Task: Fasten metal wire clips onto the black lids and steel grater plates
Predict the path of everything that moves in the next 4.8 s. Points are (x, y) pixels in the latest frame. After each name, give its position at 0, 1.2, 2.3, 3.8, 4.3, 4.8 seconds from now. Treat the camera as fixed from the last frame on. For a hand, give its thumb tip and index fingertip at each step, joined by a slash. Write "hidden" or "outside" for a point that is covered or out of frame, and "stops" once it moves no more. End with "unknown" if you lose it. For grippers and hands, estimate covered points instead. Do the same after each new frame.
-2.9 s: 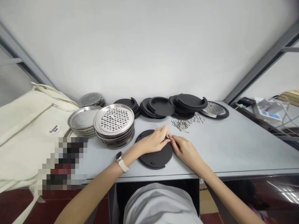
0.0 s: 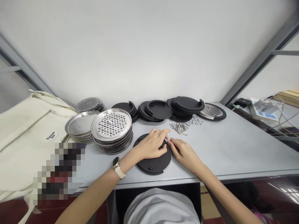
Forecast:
left hand: (166, 145)/(173, 132) (166, 145)/(174, 134) (166, 145)/(173, 138) stops

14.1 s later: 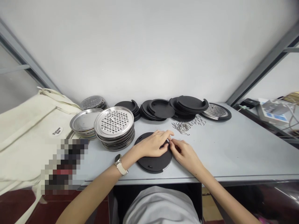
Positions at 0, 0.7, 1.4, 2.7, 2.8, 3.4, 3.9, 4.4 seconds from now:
left hand: (167, 144)/(176, 136) (167, 145)/(175, 136) (167, 145)/(175, 136) (167, 145)/(175, 136) (167, 145)/(175, 137) (167, 145)/(173, 140) stops
right hand: (170, 143)/(173, 151) (170, 143)/(173, 152) (171, 143)/(173, 152) (172, 143)/(172, 148) (171, 143)/(171, 146) (170, 143)/(173, 147) (171, 142)/(174, 147) (171, 142)/(169, 146)

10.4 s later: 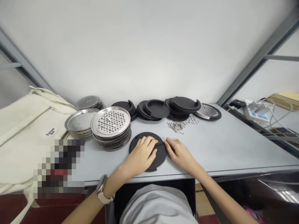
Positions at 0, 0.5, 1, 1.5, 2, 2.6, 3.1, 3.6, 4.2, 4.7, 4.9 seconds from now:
left hand: (156, 150)/(161, 144) (152, 152)/(160, 149) (153, 152)/(161, 147) (158, 155)/(165, 140) (160, 155)/(164, 141) (164, 147)/(165, 144) (163, 145)/(166, 146) (162, 145)/(166, 145) stops
right hand: (166, 142)/(167, 150) (166, 145)/(171, 152) (165, 144)/(170, 151) (165, 144)/(167, 150) (165, 144)/(167, 151) (166, 145)/(167, 151) (166, 146)/(165, 145) (167, 149)/(161, 140) stops

